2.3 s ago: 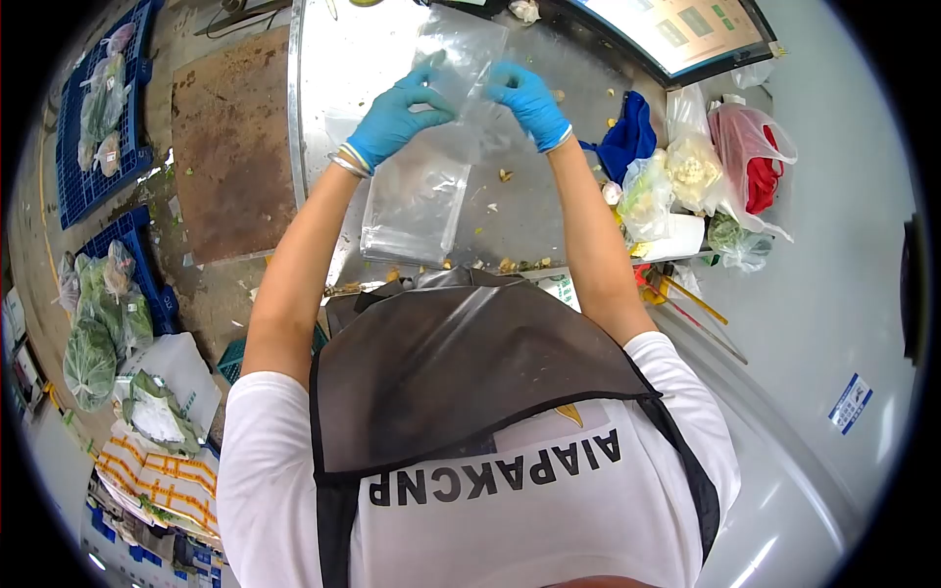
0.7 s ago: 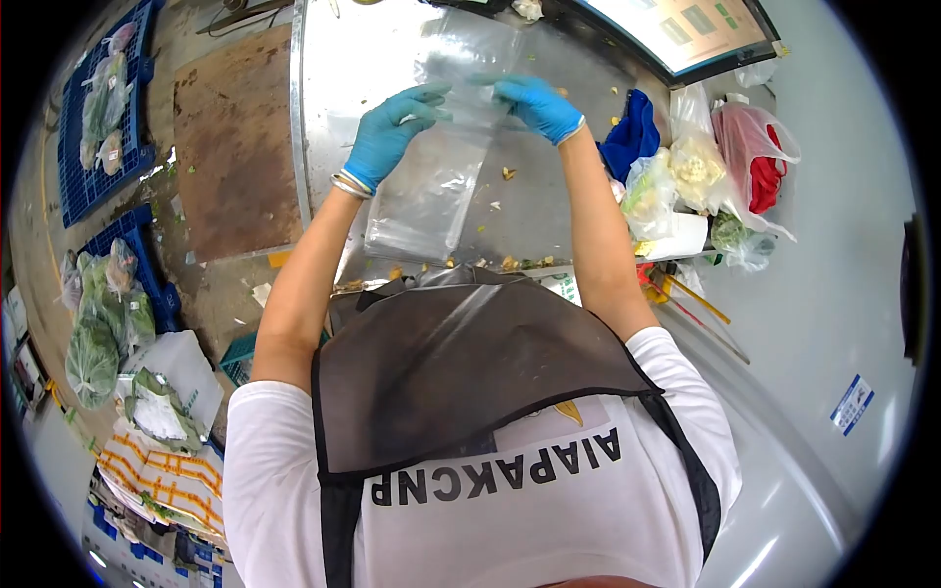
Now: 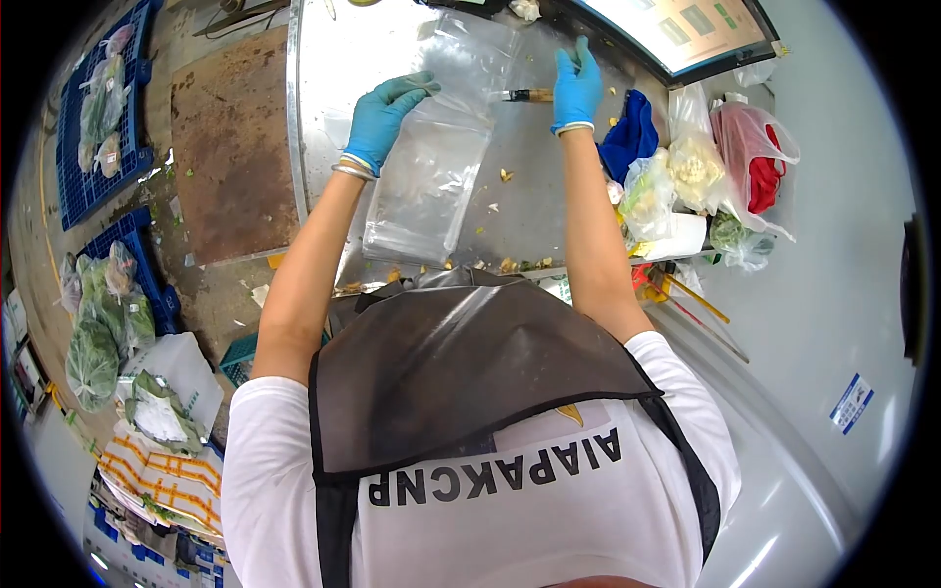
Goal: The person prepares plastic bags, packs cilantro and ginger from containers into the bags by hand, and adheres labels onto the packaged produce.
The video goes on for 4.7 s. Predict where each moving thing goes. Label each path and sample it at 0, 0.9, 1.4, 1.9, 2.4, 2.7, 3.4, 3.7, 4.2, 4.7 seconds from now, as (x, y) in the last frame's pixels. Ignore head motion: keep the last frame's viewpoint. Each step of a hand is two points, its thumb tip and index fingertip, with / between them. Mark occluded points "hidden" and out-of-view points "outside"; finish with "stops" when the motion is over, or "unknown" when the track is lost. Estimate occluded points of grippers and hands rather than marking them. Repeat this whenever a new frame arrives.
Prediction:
left hand: (420, 93)/(428, 81) (419, 77)/(423, 72) (410, 87)/(417, 79) (423, 80)/(431, 65) (394, 218)/(408, 194) (408, 199)/(405, 191) (410, 132)/(413, 107) (407, 106)/(412, 102) (389, 98)/(399, 94) (391, 101)/(402, 96)
right hand: (554, 53)/(565, 38) (506, 74)/(508, 79) (555, 67)/(549, 59) (496, 100)/(481, 85) (525, 64)/(515, 63) (563, 96)/(555, 86) (467, 131)/(477, 134) (487, 108)/(485, 114) (531, 78)/(524, 85) (544, 59)/(544, 48)

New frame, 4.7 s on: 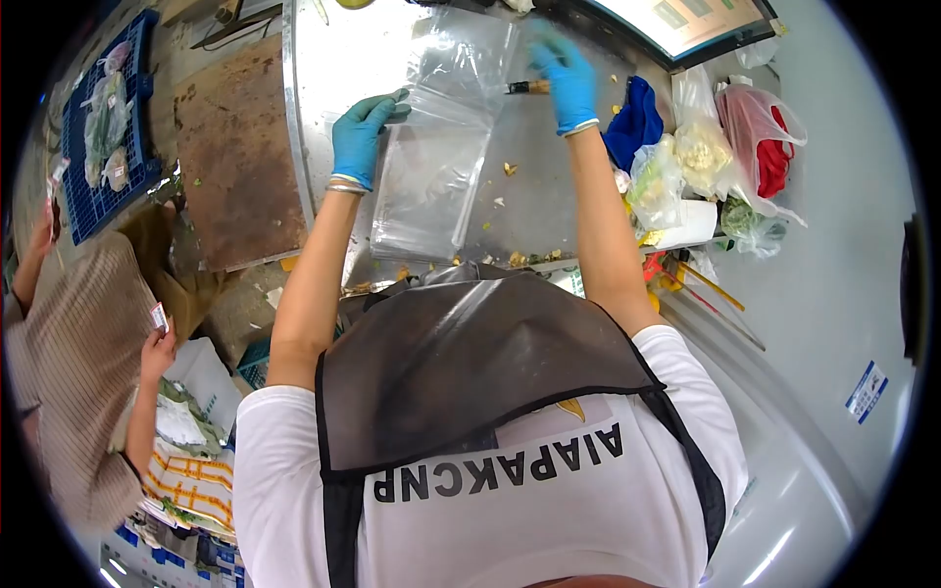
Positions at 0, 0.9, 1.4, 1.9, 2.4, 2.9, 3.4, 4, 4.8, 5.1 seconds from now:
folded stack of clear plastic bags: (431, 184) (434, 182) (470, 184) (444, 206) (443, 203) (552, 221) (660, 321) (645, 444) (648, 344) (647, 324)
long unfolded clear plastic bags: (463, 62) (461, 79) (473, 80) (483, 80) (449, 70) (451, 82) (441, 78) (461, 135) (457, 142) (457, 142)
left hand: (387, 101)/(398, 96) (397, 94)/(408, 84) (431, 203)/(447, 192) (457, 123)/(470, 110) (462, 152)/(462, 144) (539, 268)/(562, 262) (576, 457)/(620, 402) (571, 562)/(581, 550) (633, 378)/(640, 349) (639, 344)/(646, 309)
right hand: (538, 50)/(537, 39) (499, 77)/(494, 82) (549, 53)/(537, 51) (477, 101)/(468, 93) (476, 101)/(464, 94) (465, 139)/(463, 94) (467, 133)/(467, 91) (472, 161)/(447, 115) (636, 324)/(611, 309) (638, 308)/(611, 296)

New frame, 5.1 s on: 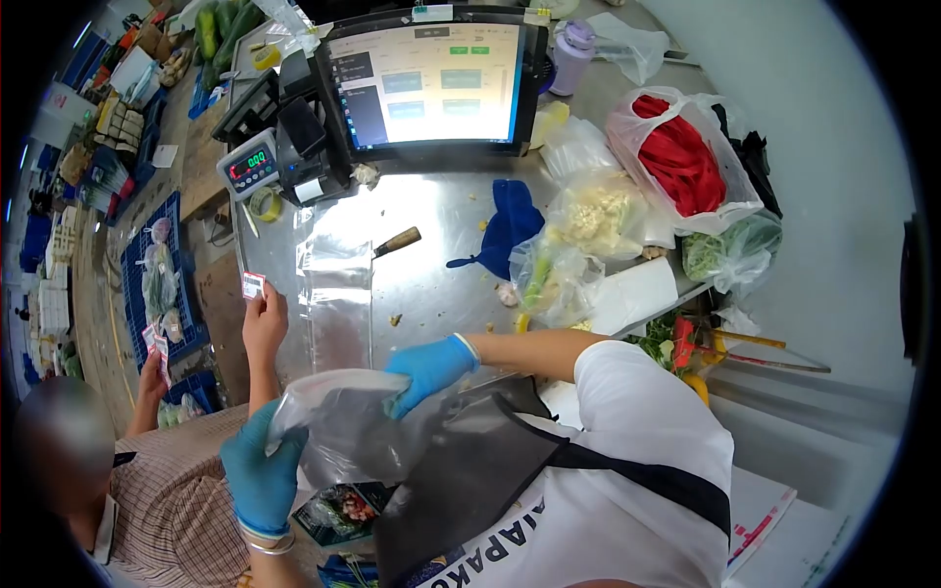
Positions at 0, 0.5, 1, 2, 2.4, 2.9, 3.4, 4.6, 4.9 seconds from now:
folded stack of clear plastic bags: (347, 426) (411, 316) (468, 290) (458, 306) (458, 334) (601, 328) (709, 192) (743, 188) hidden
white carrier bag with red contents: (676, 159) (676, 159) (676, 159) (676, 159) (676, 159) (676, 159) (684, 137) (686, 158) (680, 164)
left hand: (297, 433)/(281, 403) (361, 402)/(346, 363) (413, 384)/(405, 351) (408, 420)/(402, 392) (369, 453)/(368, 431) (400, 428)/(405, 406) (668, 125)/(650, 106) (717, 152)/(719, 149) (719, 184)/(731, 166)
right hand: (398, 419)/(389, 411) (460, 344)/(448, 341) (505, 318)/(495, 299) (488, 333)/(479, 318) (473, 364)/(469, 356) (606, 367)/(600, 348) (718, 216)/(708, 206) (773, 220)/(766, 208) (736, 177)/(728, 167)

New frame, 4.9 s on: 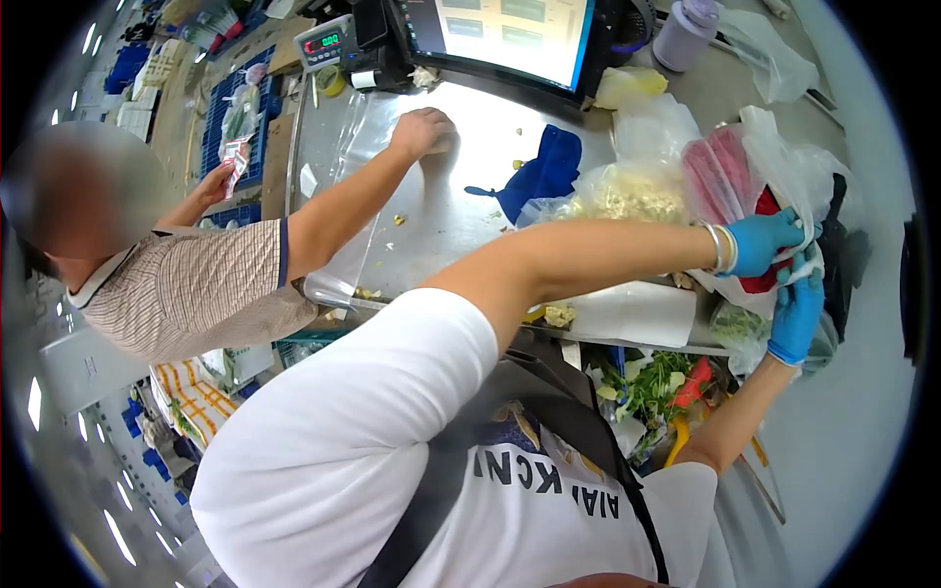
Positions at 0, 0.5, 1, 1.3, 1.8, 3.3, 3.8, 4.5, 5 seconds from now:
left hand: (779, 255)/(805, 246) (776, 266)/(770, 260) (790, 243)/(802, 230) (785, 266)/(790, 257) (736, 291)/(752, 269) (406, 311)/(412, 303) (400, 321)/(404, 311) stops
right hand: (804, 262)/(803, 244) (812, 268)/(810, 259) (807, 266)/(806, 244) (801, 263)/(806, 254) (798, 246)/(805, 242) (436, 295)/(443, 297) (455, 282)/(461, 296) (453, 274)/(455, 295) (453, 274)/(458, 295)

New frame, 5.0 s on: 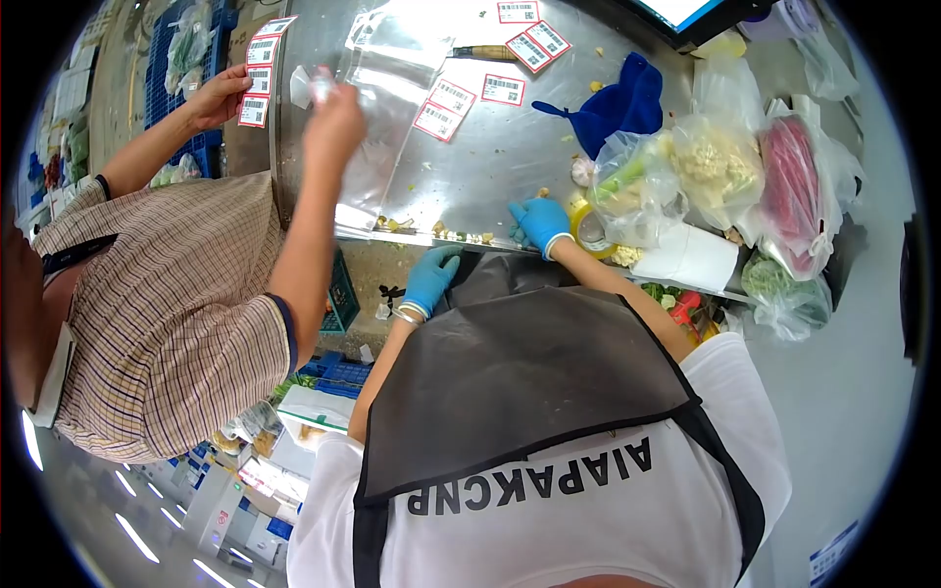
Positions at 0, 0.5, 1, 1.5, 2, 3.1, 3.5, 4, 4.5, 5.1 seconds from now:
left hand: (456, 259)/(456, 249) (456, 262)/(456, 251) (456, 266)/(457, 254) (443, 278)/(445, 267) (394, 270)/(400, 260) (324, 199)/(307, 190) (338, 196)/(325, 194) (335, 187)/(327, 189) (345, 155)/(348, 155) (311, 179)/(310, 159)
right hand: (514, 205)/(518, 229) (510, 206)/(517, 227) (511, 207)/(517, 222) (513, 206)/(513, 229) (465, 225)/(473, 205) (462, 223)/(461, 207) (459, 220)/(458, 204) (387, 211)/(419, 193) (346, 168)/(357, 140) (334, 142)/(348, 117)

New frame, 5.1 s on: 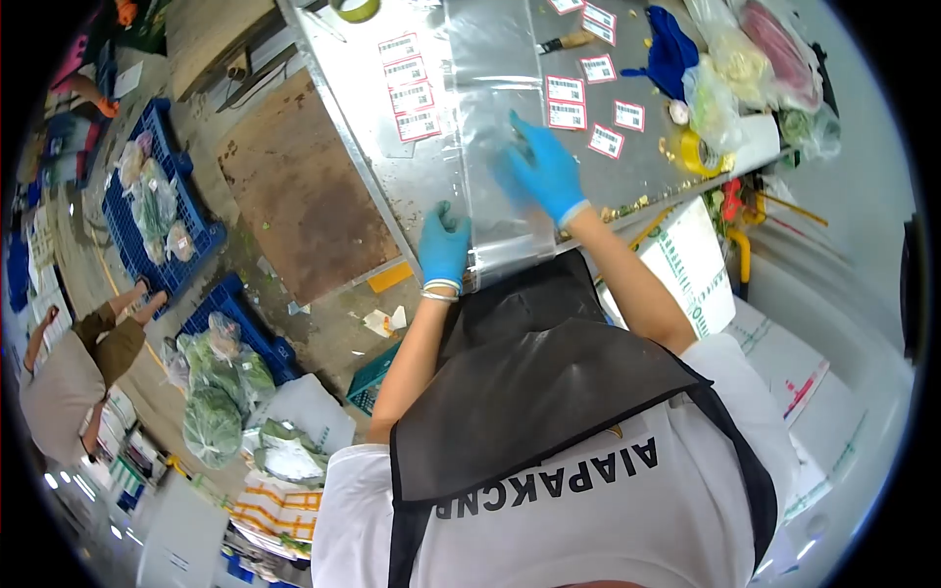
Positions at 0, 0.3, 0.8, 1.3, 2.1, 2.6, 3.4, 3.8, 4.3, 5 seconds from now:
long unfolded clear plastic bags: (497, 125) (506, 143) (506, 160) stops
white foam box lid with green print: (684, 276) (684, 276) (674, 289) (786, 362) (748, 305) stops
large cilantro bunch: hidden hidden hidden (713, 302) (642, 254) (670, 293) (652, 309) (614, 301) (652, 303) (645, 288)
small cilantro bunch: hidden hidden hidden hidden hidden hidden (713, 274) (693, 258) (678, 243) (676, 302)
small cilantro bunch: hidden hidden hidden hidden hidden (684, 243) (684, 243) (684, 243) (681, 243) (677, 302)
left hand: (466, 219)/(445, 203) (494, 232)/(479, 196) (615, 303)/(631, 274) (669, 334)/(687, 317) (611, 331)/(617, 315) (625, 327)/(630, 314) (654, 327)/(651, 332) (635, 342)/(630, 336) (671, 341)/(666, 327) (637, 302)/(636, 308)
right hand: (513, 152)/(516, 122) (605, 307)/(605, 298) (650, 328)/(633, 319) (773, 346)/(781, 338) (665, 234)/(666, 242) (689, 304)/(688, 297) (684, 351)/(673, 340) (674, 272)/(671, 276) (659, 252)/(656, 250) (642, 318)/(631, 312)

